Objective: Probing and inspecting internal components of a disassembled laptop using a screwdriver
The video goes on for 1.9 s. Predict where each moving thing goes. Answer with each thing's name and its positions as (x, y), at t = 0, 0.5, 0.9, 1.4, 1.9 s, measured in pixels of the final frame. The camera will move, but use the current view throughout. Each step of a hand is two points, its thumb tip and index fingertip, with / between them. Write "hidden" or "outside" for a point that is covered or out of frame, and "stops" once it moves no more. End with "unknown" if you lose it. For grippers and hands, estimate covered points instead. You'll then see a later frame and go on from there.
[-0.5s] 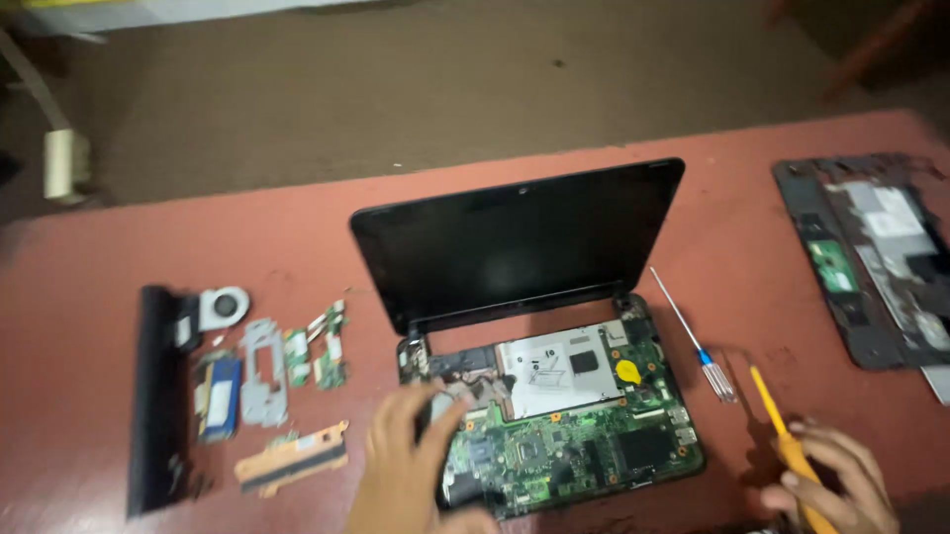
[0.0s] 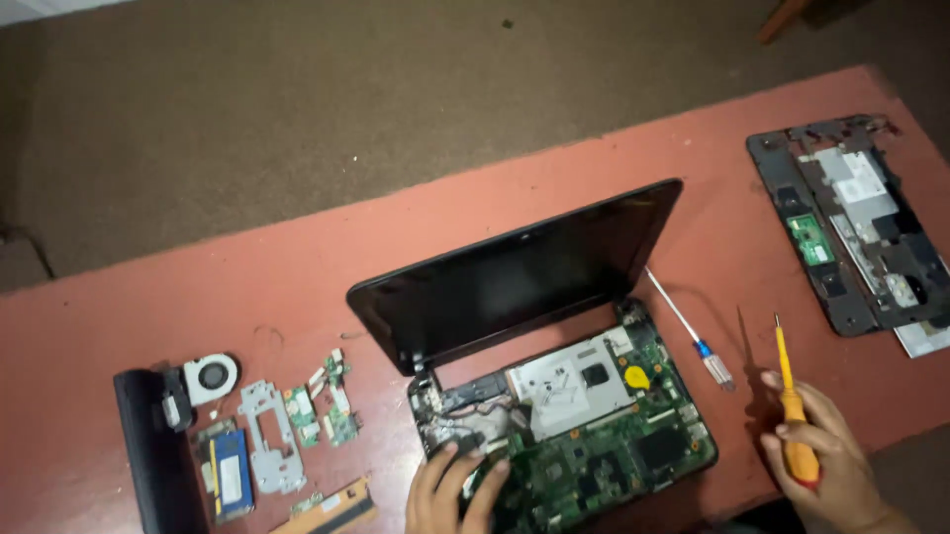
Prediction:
yellow screwdriver with red end cap: (793, 411) (834, 358) (779, 353) (740, 328) (741, 321)
left hand: (499, 479)/(506, 458) outside/(505, 448) outside/(523, 465) outside/(523, 471) outside/(522, 476)
right hand: (766, 438)/(782, 441) (797, 389)/(824, 374) (743, 403)/(768, 364) (713, 376)/(732, 338) (712, 372)/(729, 328)

